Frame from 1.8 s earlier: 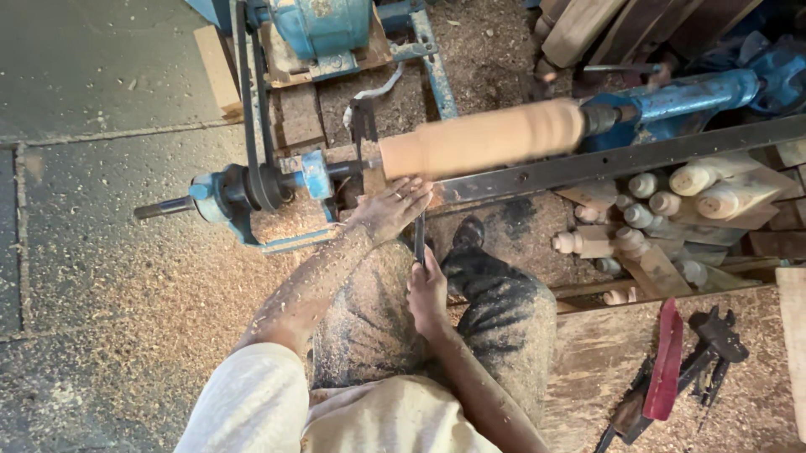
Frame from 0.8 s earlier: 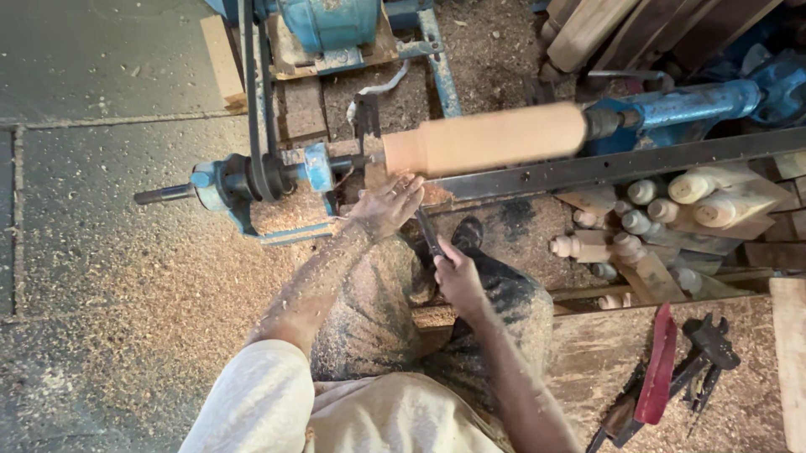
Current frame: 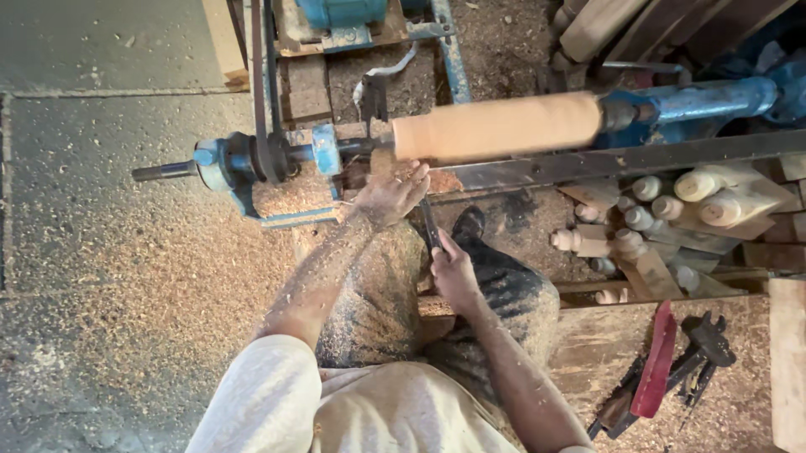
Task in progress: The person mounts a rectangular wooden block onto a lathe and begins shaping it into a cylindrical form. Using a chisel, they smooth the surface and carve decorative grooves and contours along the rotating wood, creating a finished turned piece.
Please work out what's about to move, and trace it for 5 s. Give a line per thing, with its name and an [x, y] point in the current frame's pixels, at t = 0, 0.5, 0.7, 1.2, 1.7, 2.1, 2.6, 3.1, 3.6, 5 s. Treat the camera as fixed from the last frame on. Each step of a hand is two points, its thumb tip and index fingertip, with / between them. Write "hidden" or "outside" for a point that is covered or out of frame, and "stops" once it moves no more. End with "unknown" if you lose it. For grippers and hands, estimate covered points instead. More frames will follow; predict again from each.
narrow dark turning gouge: [429, 226] [435, 226] [436, 223] [477, 237] [425, 233] [427, 233] [425, 231] [425, 229] [419, 230] [426, 227]
left hand: [416, 200]/[427, 179] [413, 200]/[422, 184] [416, 200]/[419, 182] [374, 230]/[389, 205] [414, 206]/[430, 188] [415, 206]/[424, 189] [416, 203]/[422, 189] [411, 204]/[421, 186] [410, 199]/[422, 184] [409, 200]/[419, 178]
right hand: [433, 252]/[433, 231] [446, 252]/[442, 229] [449, 250]/[442, 229] [460, 269]/[465, 249] [427, 256]/[424, 236] [429, 257]/[430, 237] [430, 255]/[434, 234] [433, 249]/[431, 230] [419, 261]/[425, 236] [431, 252]/[432, 228]

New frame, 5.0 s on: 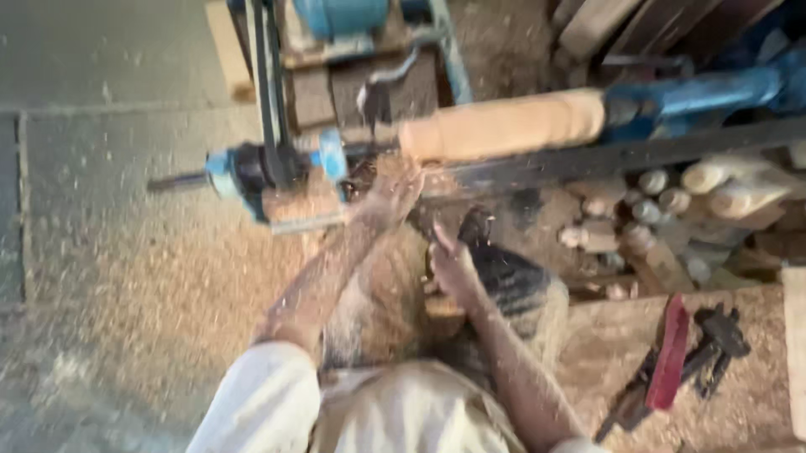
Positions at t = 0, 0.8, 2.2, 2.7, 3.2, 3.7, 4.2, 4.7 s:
narrow dark turning gouge: [426, 224] [560, 287] hidden hidden hidden hidden hidden hidden
wide flat chisel: hidden hidden [549, 303] [391, 246] [383, 226] [379, 222] stops
left hand: [408, 197]/[417, 175] [464, 231]/[455, 202] [398, 224]/[376, 184] [371, 197]/[345, 176] [384, 189]/[359, 172] [376, 177]/[366, 176] [374, 174]/[368, 176] [372, 171]/[367, 175]
right hand: [432, 249]/[432, 224] [554, 322]/[566, 307] [516, 368]/[522, 352] [401, 263]/[373, 281] [367, 275]/[378, 269] [366, 266]/[387, 239] stops

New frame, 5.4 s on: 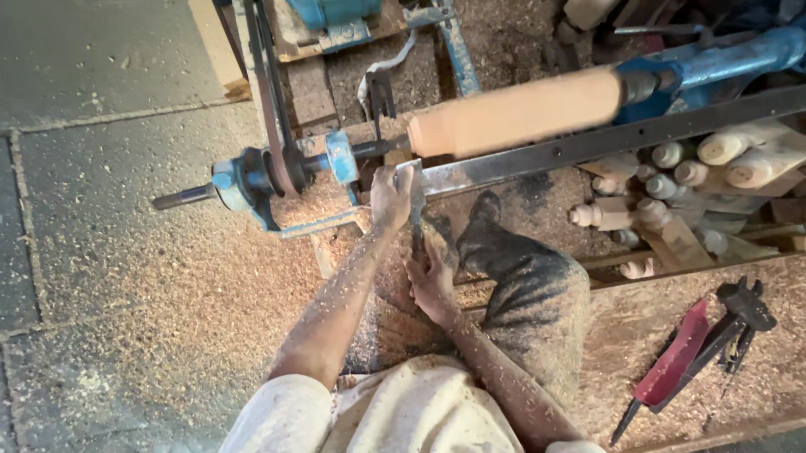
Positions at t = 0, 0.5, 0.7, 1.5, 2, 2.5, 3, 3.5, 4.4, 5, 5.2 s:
right hand: [407, 258]/[422, 232] [406, 259]/[422, 229] [405, 257]/[421, 228] [405, 258]/[422, 228] [404, 256]/[417, 225] [402, 253]/[418, 221] [402, 255]/[420, 226] [397, 255]/[416, 225] [423, 262]/[435, 232] [418, 252]/[432, 226] [417, 252]/[433, 226]

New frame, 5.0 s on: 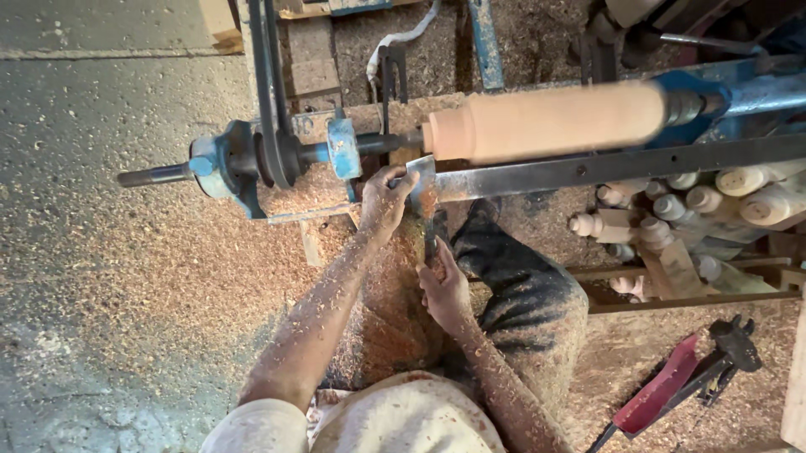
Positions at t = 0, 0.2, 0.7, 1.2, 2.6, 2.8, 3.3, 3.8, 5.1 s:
narrow dark turning gouge: hidden hidden hidden hidden hidden hidden [583, 332] [469, 234] [457, 229]
wide flat chisel: [427, 216] [426, 217] [426, 220] [425, 219] [556, 307] [564, 312] [562, 356] hidden hidden
left hand: [415, 174]/[410, 172] [415, 173]/[411, 175] [417, 176]/[412, 176] [415, 174]/[413, 176] [502, 258]/[497, 223] [467, 253]/[458, 221] [440, 243]/[432, 223] [400, 230]/[441, 203] [436, 198]/[458, 180]
right hand: [420, 269]/[436, 239] [419, 268]/[437, 238] [414, 270]/[436, 241] [413, 270]/[435, 240] [558, 348]/[567, 342] [559, 346]/[576, 332] [587, 365]/[595, 361] [482, 297]/[485, 279] [460, 267]/[466, 234]

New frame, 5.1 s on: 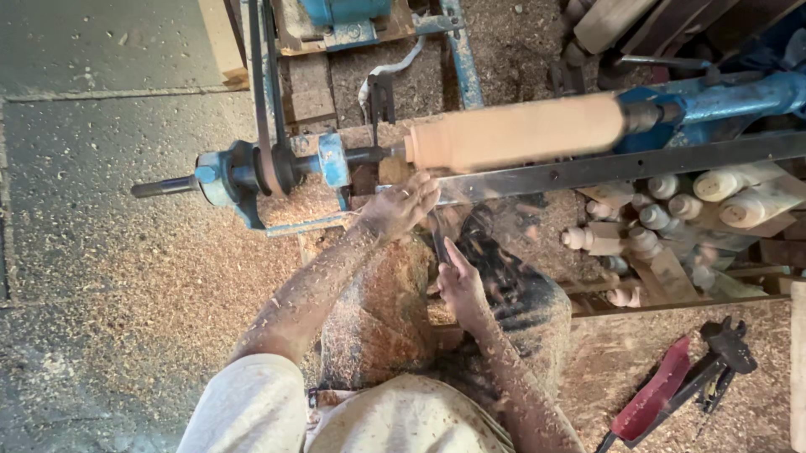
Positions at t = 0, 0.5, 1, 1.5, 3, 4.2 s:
narrow dark turning gouge: [438, 235] [438, 234] [441, 229] [446, 225] [446, 228] [456, 247]
left hand: [419, 207]/[437, 189] [414, 201]/[434, 187] [422, 202]/[438, 184] [428, 205]/[436, 183] [429, 205]/[435, 179] [454, 257]/[447, 256]
right hand: [442, 270]/[448, 240] [447, 266]/[450, 233] [449, 265]/[451, 232] [459, 254]/[458, 226] [460, 256]/[460, 230] [470, 261]/[472, 234]

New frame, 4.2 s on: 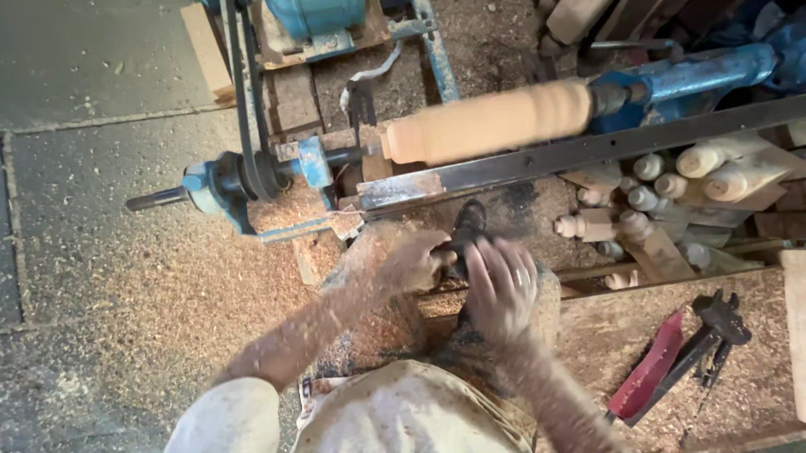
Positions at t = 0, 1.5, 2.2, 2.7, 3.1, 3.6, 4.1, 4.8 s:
narrow dark turning gouge: [451, 248] [436, 241] [436, 239] [431, 239] [425, 242] [422, 241] [419, 241] [429, 236]
left hand: [450, 258]/[444, 257] [417, 214]/[439, 198] [417, 213]/[437, 195] [417, 212]/[435, 194] [418, 213]/[438, 197] [416, 214]/[436, 196] stops
right hand: [465, 261]/[466, 234] [442, 273]/[446, 246] [445, 271]/[447, 248] [433, 269]/[436, 246] [417, 276]/[426, 250] [415, 273]/[426, 248] [414, 274]/[424, 250] [427, 271]/[436, 247]

